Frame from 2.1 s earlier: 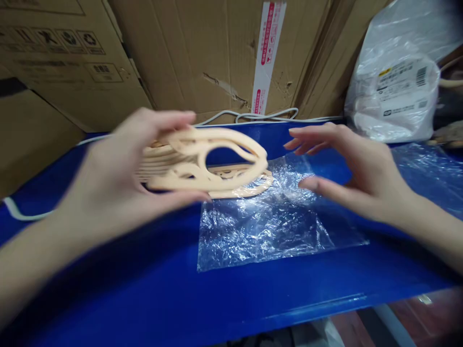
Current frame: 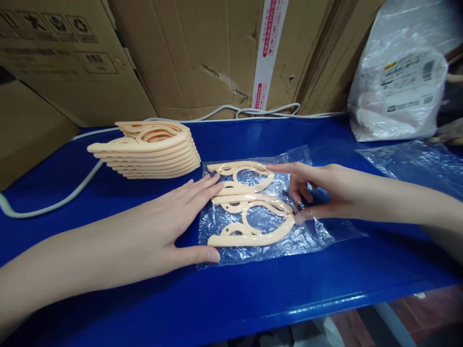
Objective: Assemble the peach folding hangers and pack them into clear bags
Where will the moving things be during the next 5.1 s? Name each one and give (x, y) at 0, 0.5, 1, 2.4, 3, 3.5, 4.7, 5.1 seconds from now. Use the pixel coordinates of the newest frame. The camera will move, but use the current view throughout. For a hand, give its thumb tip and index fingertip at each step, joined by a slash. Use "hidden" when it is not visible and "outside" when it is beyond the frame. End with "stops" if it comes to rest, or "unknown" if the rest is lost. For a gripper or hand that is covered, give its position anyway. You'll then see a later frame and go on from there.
peach folding hanger: (144, 137) (144, 137) (144, 137) hidden (244, 212) (249, 199) (350, 165) (319, 170)
right hand: (293, 218)/(262, 168) (288, 218)/(261, 168) (297, 182)/(279, 147) (294, 176)/(280, 151) (276, 211)/(282, 219) (279, 200)/(287, 213) (359, 175)/(336, 138) (329, 187)/(316, 153)

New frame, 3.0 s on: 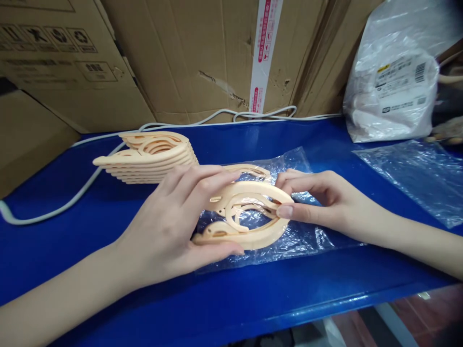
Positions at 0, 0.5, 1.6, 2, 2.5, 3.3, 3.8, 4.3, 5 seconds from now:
peach folding hanger: (240, 216) (245, 203) (344, 167) (314, 172) (265, 181) (245, 186) (244, 184) (242, 183) (240, 182)
left hand: (241, 241)/(243, 176) (229, 226)/(248, 171) (241, 239)/(234, 183) unknown
right hand: (270, 215)/(278, 222) (274, 203)/(283, 216) (353, 177)/(331, 141) (324, 189)/(311, 155) (291, 198)/(279, 156) (264, 191)/(264, 156) (267, 190)/(263, 153) (265, 192)/(262, 157) (266, 193)/(259, 160)

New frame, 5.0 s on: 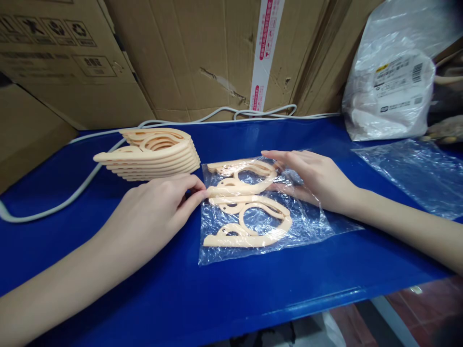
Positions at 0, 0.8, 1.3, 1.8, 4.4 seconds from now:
peach folding hanger: (148, 144) (148, 144) (149, 142) (146, 134) (290, 207)
left hand: (207, 191)/(201, 198) (190, 160)/(185, 147) (167, 157)/(151, 111) (159, 142)/(141, 105) (211, 250)/(189, 260)
right hand: (269, 190)/(262, 156) (267, 181)/(260, 153) (276, 174)/(267, 143) (302, 159)/(276, 140) (303, 224)/(295, 198)

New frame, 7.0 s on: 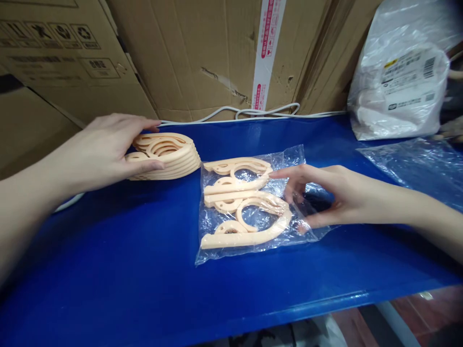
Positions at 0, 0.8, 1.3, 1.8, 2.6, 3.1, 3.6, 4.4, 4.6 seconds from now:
peach folding hanger: (153, 147) (150, 145) (188, 168) (239, 211) (252, 210) (314, 158) (335, 173) (261, 187) (247, 192)
left hand: (167, 154)/(157, 124) (167, 152)/(154, 134) (211, 193)/(187, 144) (250, 243)/(231, 173) (251, 246)/(241, 168) (241, 255)/(238, 150) (226, 248)/(234, 167) (225, 246)/(231, 167) (228, 240)/(232, 168)
right hand: (296, 229)/(263, 182) (308, 198)/(278, 170) (306, 209)/(284, 154) (285, 232)/(253, 212) (278, 262)/(245, 187) (325, 178)/(303, 124) (344, 175)/(320, 125) (300, 201)/(276, 140) (288, 204)/(272, 131)

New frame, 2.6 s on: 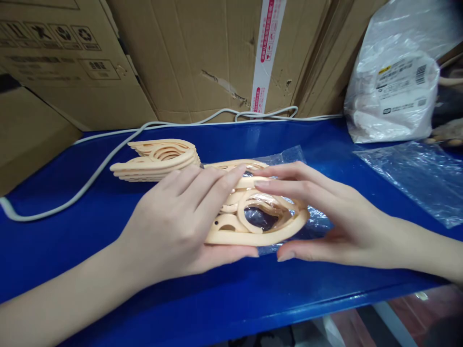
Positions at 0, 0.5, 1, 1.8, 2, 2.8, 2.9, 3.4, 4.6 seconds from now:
peach folding hanger: (246, 224) (246, 224) (246, 224) (246, 224) (246, 224) (246, 224) (246, 224) (273, 231) (247, 223)
peach folding hanger: (253, 212) (312, 161) (333, 175) (259, 190) (245, 195) (239, 195) (241, 195) (261, 198) (243, 191)
clear plastic bag: (275, 191) (275, 191) (269, 208) (267, 210) (267, 209) (273, 206) (275, 205) (297, 217) (250, 205)
left hand: (253, 248)/(242, 170) (243, 256)/(240, 153) (227, 250)/(236, 169) (226, 248)/(232, 169) (230, 242)/(233, 170) (240, 223)/(253, 183) (256, 228)/(265, 189) (305, 264)/(306, 213) (286, 264)/(292, 240)
right hand: (280, 264)/(247, 189) (325, 180)/(303, 128) (342, 177)/(318, 128) (300, 203)/(276, 143) (288, 206)/(272, 134) (299, 168)/(279, 151) (303, 157)/(285, 147) (296, 152)/(297, 156) (251, 163)/(259, 168)

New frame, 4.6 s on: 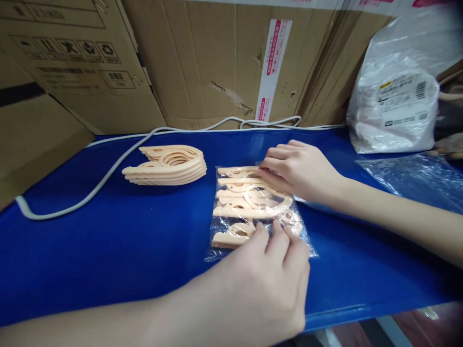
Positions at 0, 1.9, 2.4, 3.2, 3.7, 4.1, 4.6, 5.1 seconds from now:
peach folding hanger: (252, 199) (241, 139) stops
clear plastic bag: (257, 212) (243, 144) stops
clear plastic bag: (418, 181) (418, 181) (418, 181) (296, 236) (271, 216) (267, 228) (275, 224) (273, 232)
left hand: (291, 272)/(297, 248) (257, 168)/(265, 151) (249, 217)/(248, 186) (240, 212)/(251, 201) (246, 230)/(240, 181) (227, 257)/(223, 186) (226, 264)/(230, 189) (223, 268)/(231, 188)
right hand: (257, 171)/(264, 176) (264, 132)/(267, 125) unknown

